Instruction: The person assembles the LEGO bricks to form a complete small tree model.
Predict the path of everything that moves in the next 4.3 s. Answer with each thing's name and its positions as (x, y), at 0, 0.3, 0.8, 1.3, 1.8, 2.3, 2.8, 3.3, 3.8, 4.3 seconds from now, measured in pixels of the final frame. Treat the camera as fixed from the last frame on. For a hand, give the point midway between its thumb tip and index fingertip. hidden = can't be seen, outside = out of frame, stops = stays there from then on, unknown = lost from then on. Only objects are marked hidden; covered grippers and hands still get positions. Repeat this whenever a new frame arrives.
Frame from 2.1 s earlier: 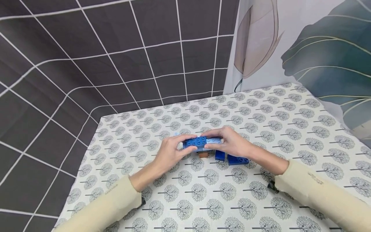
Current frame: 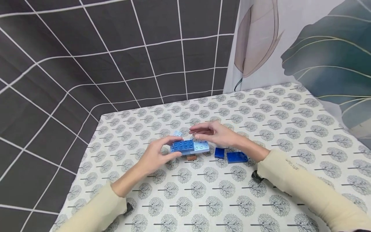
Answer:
LEGO tree model with light blue base and brown trunk: (191, 151) (191, 151) (191, 151) (191, 152) (191, 152) (193, 151) (197, 149) stops
medium blue long LEGO brick: (183, 146) (183, 146) (183, 147) (183, 146) (183, 146) (185, 145) (190, 144) (194, 143) stops
light blue square LEGO brick: (177, 134) (177, 134) (177, 134) (178, 135) (180, 132) (195, 127) (206, 138) (209, 140) stops
left hand: (184, 147) (183, 148) (183, 148) (183, 148) (183, 148) (186, 147) (190, 145) (193, 143) stops
right hand: (196, 133) (191, 130) (182, 133) (179, 135) (183, 131) (196, 127) (206, 139) (209, 142) stops

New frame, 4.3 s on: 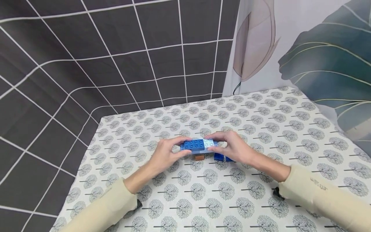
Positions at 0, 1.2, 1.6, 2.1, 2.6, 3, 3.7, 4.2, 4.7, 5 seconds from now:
dark blue long LEGO brick: (230, 159) (230, 159) (230, 159) (230, 159) (235, 153) (234, 153) (232, 138) (213, 136) (199, 140) (199, 139)
right hand: (208, 145) (205, 144) (215, 133) (234, 145) (240, 155) (239, 154) (237, 141) (219, 137) (205, 140) (204, 140)

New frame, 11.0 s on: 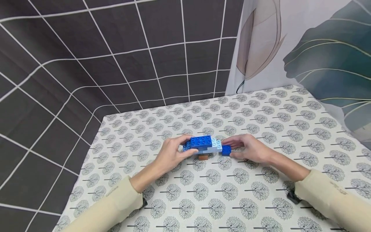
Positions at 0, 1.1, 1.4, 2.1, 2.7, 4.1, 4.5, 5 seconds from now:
dark blue square LEGO brick: (226, 150) (215, 129) (205, 134) (200, 137) stops
left hand: (198, 145) (199, 145) (199, 145) (199, 146) (199, 146) (199, 146) (192, 146) (188, 150)
right hand: (229, 150) (220, 130) (209, 135) (204, 139) (204, 141) (206, 141) (216, 144) (222, 147)

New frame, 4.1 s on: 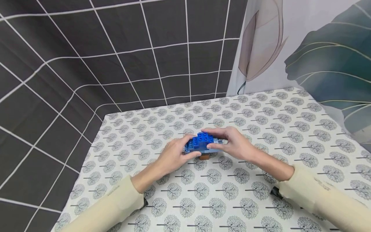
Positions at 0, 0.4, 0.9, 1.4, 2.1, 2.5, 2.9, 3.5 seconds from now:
LEGO tree model with light blue base and brown trunk: (204, 148) (204, 146) (204, 146) (205, 146) (206, 137) stops
medium blue long LEGO brick: (197, 148) (198, 148) (198, 147) (199, 148) (201, 135) stops
light blue square LEGO brick: hidden (215, 144) (215, 144) (216, 144) (215, 134) stops
dark blue long LEGO brick: (202, 144) (202, 142) (203, 142) (204, 142) (205, 128) stops
dark blue square LEGO brick: (203, 137) (202, 136) (202, 136) (204, 136) (203, 122) stops
left hand: (201, 145) (194, 146) (190, 149) (191, 150) (192, 140) (194, 137) stops
right hand: (208, 140) (217, 144) (223, 146) (225, 146) (226, 137) stops

